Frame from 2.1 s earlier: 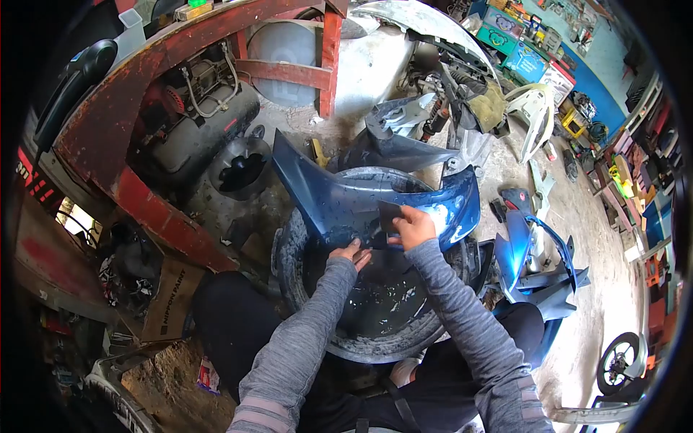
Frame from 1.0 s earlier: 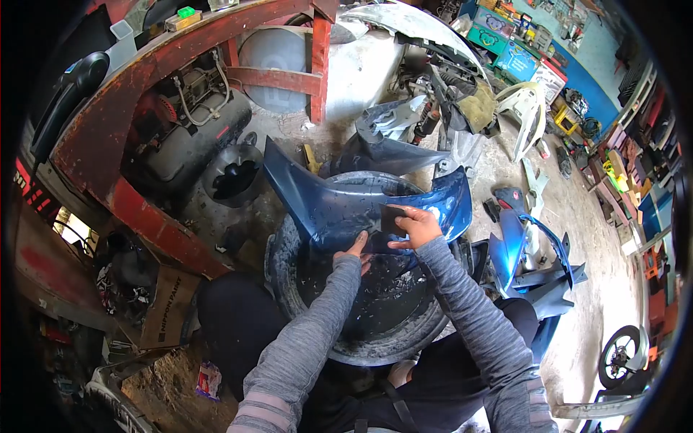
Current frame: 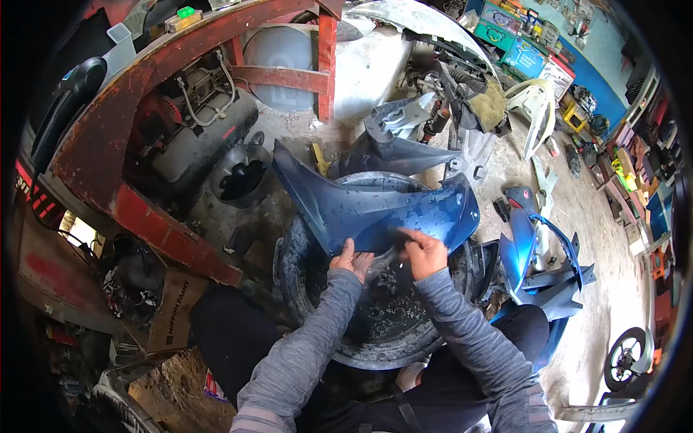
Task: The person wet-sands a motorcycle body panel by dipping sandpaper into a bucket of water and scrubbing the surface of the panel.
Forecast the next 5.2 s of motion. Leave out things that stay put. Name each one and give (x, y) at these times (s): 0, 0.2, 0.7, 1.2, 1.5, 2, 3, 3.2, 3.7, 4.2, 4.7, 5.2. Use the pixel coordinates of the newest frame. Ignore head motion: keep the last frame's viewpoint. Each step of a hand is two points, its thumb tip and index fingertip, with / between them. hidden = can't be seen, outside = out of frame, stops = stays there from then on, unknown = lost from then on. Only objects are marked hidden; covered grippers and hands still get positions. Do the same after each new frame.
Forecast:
dark gray sandpaper piece: (398, 239) (387, 236) (410, 219) (412, 219) (403, 220) (401, 219) (416, 218) (399, 229) (392, 234) stops
left hand: (349, 236)/(354, 239) (359, 236)/(367, 238) (357, 235)/(372, 237) stops
right hand: (406, 252)/(403, 237) (393, 249)/(387, 231) (398, 240)/(398, 223) (401, 236)/(403, 219) (395, 241)/(394, 225) (394, 240)/(394, 225) (404, 230)/(406, 216) (399, 238)/(398, 223) (391, 243)/(393, 228) (397, 241)/(398, 224) (399, 239)/(399, 221) (394, 243)/(394, 226)

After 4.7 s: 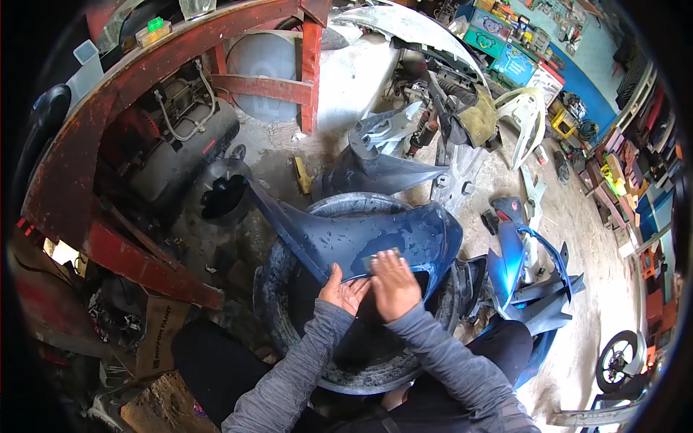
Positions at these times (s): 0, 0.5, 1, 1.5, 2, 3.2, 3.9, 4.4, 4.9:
blue motorcycle body panel: (360, 238) (359, 238) (360, 239) (360, 238) (360, 239) (365, 250) stops
dark gray sandpaper piece: (380, 261) (376, 262) (372, 262) (378, 258) (378, 255) (380, 318) (378, 316) (376, 314) (369, 320)
left hand: (333, 260)/(356, 261) (335, 262)/(358, 263) (334, 262)/(356, 262) (336, 262)/(356, 261) (334, 262)/(357, 264) (332, 275)/(332, 282) (347, 315)/(334, 293) (354, 346)/(345, 313) (352, 342)/(351, 317)
right hand: (383, 269)/(383, 251) (378, 274)/(377, 256) (373, 275)/(372, 259) (378, 273)/(379, 255) (376, 276)/(374, 259) (374, 320)/(380, 312) (372, 334)/(371, 324) (374, 307)/(373, 304) (381, 309)/(383, 300)

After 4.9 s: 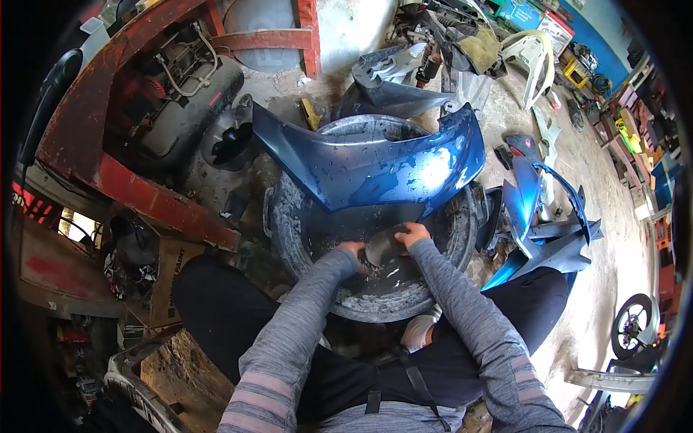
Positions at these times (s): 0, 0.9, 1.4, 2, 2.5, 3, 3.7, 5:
tan-backed sandpaper piece: hidden (360, 235) (359, 229) (351, 252) hidden hidden (360, 245) (360, 258)
left hand: (368, 269)/(366, 244) (346, 228)/(352, 212) (343, 242)/(351, 219) (347, 246)/(346, 238) (350, 263)/(353, 253) (363, 280)/(367, 270) (365, 247)/(366, 233) (355, 248)/(351, 235)
right hand: (396, 233)/(398, 224) (397, 225)/(400, 213) (397, 226)/(395, 214) (390, 243)/(385, 234) (401, 251)/(402, 242) (382, 273)/(379, 269) (395, 229)/(385, 225) (393, 240)/(394, 228)

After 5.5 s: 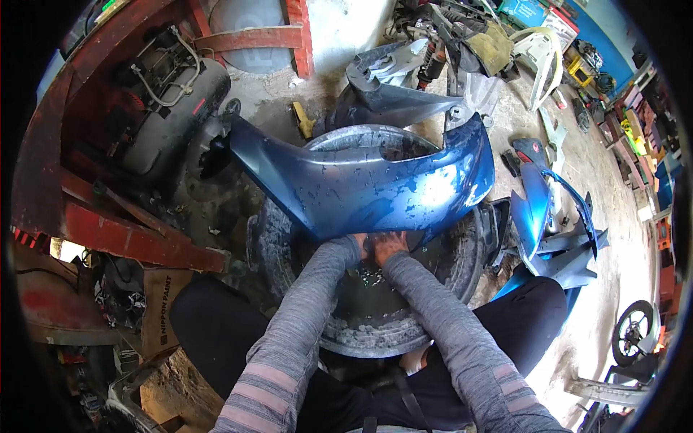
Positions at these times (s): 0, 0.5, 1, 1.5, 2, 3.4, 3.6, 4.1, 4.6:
tan-backed sandpaper piece: hidden hidden hidden hidden hidden (372, 280) (376, 275) (390, 260) (460, 178)
left hand: (363, 254)/(364, 231) (352, 238)/(353, 225) (351, 282)/(360, 277) (344, 265)/(349, 258) (355, 274)/(360, 264) (358, 284)/(353, 266) (360, 286)/(353, 261) (344, 219)/(350, 219) (343, 205)/(344, 205)
right hand: (376, 244)/(373, 229) (387, 241)/(396, 228) (382, 255)/(386, 242) (376, 257)/(383, 241) (379, 270)/(382, 254) (384, 273)/(383, 262) (392, 265)/(390, 258) (391, 256)/(390, 244) (465, 190)/(463, 169)

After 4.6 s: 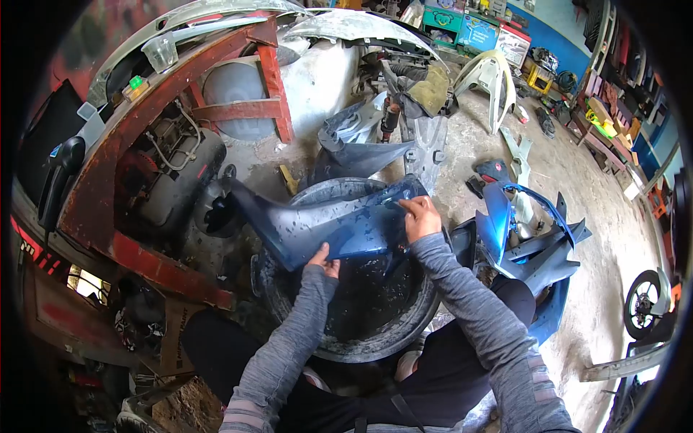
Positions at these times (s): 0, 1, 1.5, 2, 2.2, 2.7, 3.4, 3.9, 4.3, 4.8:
blue motorcycle body panel: (338, 225) (338, 211) (346, 208) (341, 213) (337, 213) (324, 218) stops
tan-backed sandpaper piece: (403, 206) (398, 208) (397, 188) (410, 195) (406, 198) (388, 237) (377, 239) (380, 238) (395, 230) (401, 214)
left hand: (320, 240)/(322, 241) (319, 211)/(329, 215) (323, 223)/(336, 216) (336, 240)/(345, 232) (327, 243)/(338, 235) (274, 217)/(294, 212) (279, 226)/(298, 226) unknown
right hand: (408, 214)/(404, 198) (394, 223)/(392, 206) (394, 205)/(394, 182) (404, 210)/(409, 188) (401, 213)/(407, 191) (392, 251)/(389, 232) (378, 252)/(378, 232) (382, 253)/(379, 234) (397, 252)/(397, 228) (408, 230)/(405, 210)

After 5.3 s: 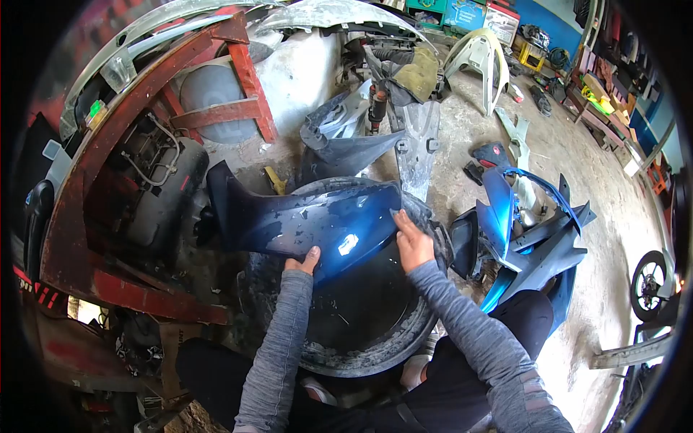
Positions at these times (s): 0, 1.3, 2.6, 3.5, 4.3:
tan-backed sandpaper piece: (396, 215) (397, 216) (368, 241) (386, 216) (385, 220)
left hand: (315, 244)/(306, 249) (303, 231)/(288, 236) (302, 229)/(285, 234) (300, 230)/(284, 240) (299, 230)/(282, 243)
right hand: (402, 233)/(398, 213) (405, 242)/(398, 218) (385, 260)/(372, 237) (395, 235)/(385, 216) (397, 234)/(385, 220)

